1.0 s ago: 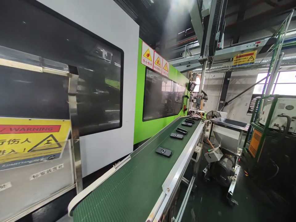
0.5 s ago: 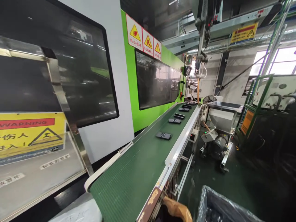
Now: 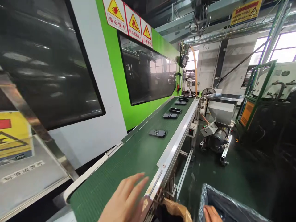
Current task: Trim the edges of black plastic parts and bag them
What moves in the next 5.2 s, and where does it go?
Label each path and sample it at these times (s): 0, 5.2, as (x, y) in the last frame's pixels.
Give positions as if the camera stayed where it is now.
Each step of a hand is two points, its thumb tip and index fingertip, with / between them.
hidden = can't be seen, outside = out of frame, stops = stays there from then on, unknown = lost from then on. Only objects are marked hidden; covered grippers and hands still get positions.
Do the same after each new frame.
right hand: (198, 201)/(198, 197) (199, 134)/(198, 133)

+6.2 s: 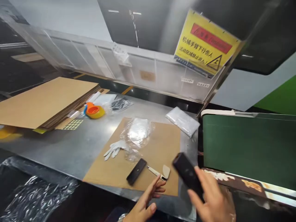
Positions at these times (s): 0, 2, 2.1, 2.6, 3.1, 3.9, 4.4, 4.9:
black plastic casing with round hole: hidden (89, 220) outside outside (90, 216) (93, 205) (95, 207) (86, 221)
beige wedge-shaped pad: (166, 171) outside outside (92, 220) outside (112, 211) (139, 186) (157, 169)
cream-handled utility knife: (156, 173) (156, 173) (156, 173) (156, 173) (156, 173) (156, 173) (153, 172) (151, 182)
left hand: (153, 203)/(161, 179) (93, 198)/(108, 198) (91, 201)/(108, 197) (92, 213)/(107, 202) (93, 201)/(107, 190) (100, 187)/(105, 186) (100, 205)/(106, 200) (88, 217)/(105, 203)

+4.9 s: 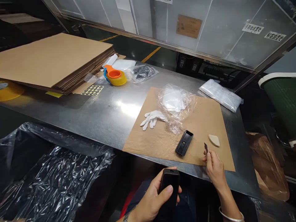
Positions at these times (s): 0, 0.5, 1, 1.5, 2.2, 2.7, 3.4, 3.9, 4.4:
black plastic casing with round hole: (168, 190) (167, 199) (168, 203) (157, 174) (152, 173) (150, 174) (148, 174) stops
cream-handled utility knife: (207, 154) (194, 181) (193, 186) (182, 212) outside (169, 216) (167, 215) stops
left hand: (171, 185)/(175, 170) (162, 179)/(175, 180) (168, 170)/(180, 188) (147, 154)/(155, 146) (138, 156)/(146, 144) (136, 159)/(144, 145) (131, 163)/(140, 145) (126, 163)/(139, 145) (126, 168)/(138, 146)
right hand: (207, 154)/(203, 154) (193, 182)/(189, 186) (181, 183)/(178, 182) (179, 206)/outside (162, 207)/outside (161, 204)/outside (160, 204)/outside (163, 205)/outside (162, 203)/outside

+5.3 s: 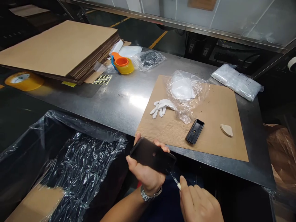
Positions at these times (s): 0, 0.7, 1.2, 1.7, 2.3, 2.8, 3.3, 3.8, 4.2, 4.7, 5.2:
black plastic casing with round hole: (153, 156) (153, 157) (154, 157) (159, 154) (167, 157) (166, 155) (164, 157) stops
cream-handled utility knife: (181, 188) (178, 187) (179, 187) (187, 180) (182, 189) (196, 178) (198, 184) (197, 185) stops
left hand: (126, 155)/(140, 134) (124, 162)/(137, 138) (128, 157)/(140, 136) (142, 141)/(151, 130) (152, 142)/(159, 133) (152, 139)/(160, 132) (150, 140)/(161, 132) (149, 141)/(160, 131) (149, 142)/(159, 132) (151, 141)/(160, 132) (156, 139)/(164, 132)
right hand: (184, 186)/(181, 177) (183, 187)/(179, 178) (188, 188)/(180, 179) (191, 184)/(185, 174) (176, 183)/(172, 187) (186, 173)/(188, 183) (195, 184)/(190, 175) (192, 186)/(189, 180) (191, 185)/(189, 180) (191, 185)/(189, 177) (191, 179)/(197, 190)

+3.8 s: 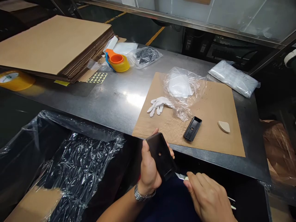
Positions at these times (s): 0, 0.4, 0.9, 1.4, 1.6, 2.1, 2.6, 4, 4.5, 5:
black plastic casing with round hole: (161, 156) (161, 156) (161, 155) (163, 156) (163, 156) (162, 155) (163, 154) (176, 164) (176, 179) (175, 189)
cream-handled utility knife: (193, 181) (194, 181) (193, 181) (193, 180) (192, 180) (191, 180) (198, 188) (216, 141) stops
left hand: (145, 139)/(157, 129) (146, 140)/(156, 129) (148, 139)/(157, 129) (152, 137)/(161, 130) (153, 137)/(162, 130) (152, 138)/(159, 129) (151, 136)/(160, 129) (179, 145)/(184, 149) (178, 153)/(188, 165) (184, 163)/(191, 168)
right hand: (189, 182)/(186, 177) (189, 181)/(187, 177) (189, 182)/(187, 174) (189, 176)/(194, 186) (187, 176)/(193, 187) (185, 172)/(190, 182) (188, 164)/(185, 180) (184, 170)/(183, 172) (180, 172)/(176, 153) (172, 183)/(171, 172)

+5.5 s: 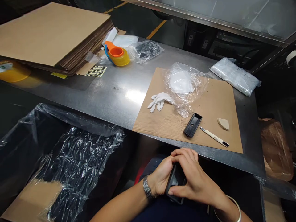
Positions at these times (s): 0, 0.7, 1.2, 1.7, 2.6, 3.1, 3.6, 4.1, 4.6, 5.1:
black plastic casing with round hole: (176, 182) (179, 182) (178, 178) (177, 171) (172, 124) stops
small clear plastic bag: hidden hidden hidden hidden hidden (180, 111) (172, 130) (175, 149) (162, 133) (157, 138)
left hand: (186, 157)/(190, 159) (178, 156)/(192, 180) (177, 153)/(192, 177) (174, 148)/(186, 157) (171, 114)/(168, 108) (174, 105)/(178, 106) (168, 123)/(171, 124) (172, 139)/(176, 126) (154, 120)/(155, 123) (149, 126)/(145, 125)
right hand: (170, 193)/(171, 164) (186, 156)/(180, 156) (186, 152)/(180, 147) (181, 163)/(184, 141) (186, 92)/(187, 96) (175, 124)/(173, 126) (183, 127)/(183, 134) (172, 138)/(173, 145) (181, 131)/(173, 129) (164, 135)/(167, 140)

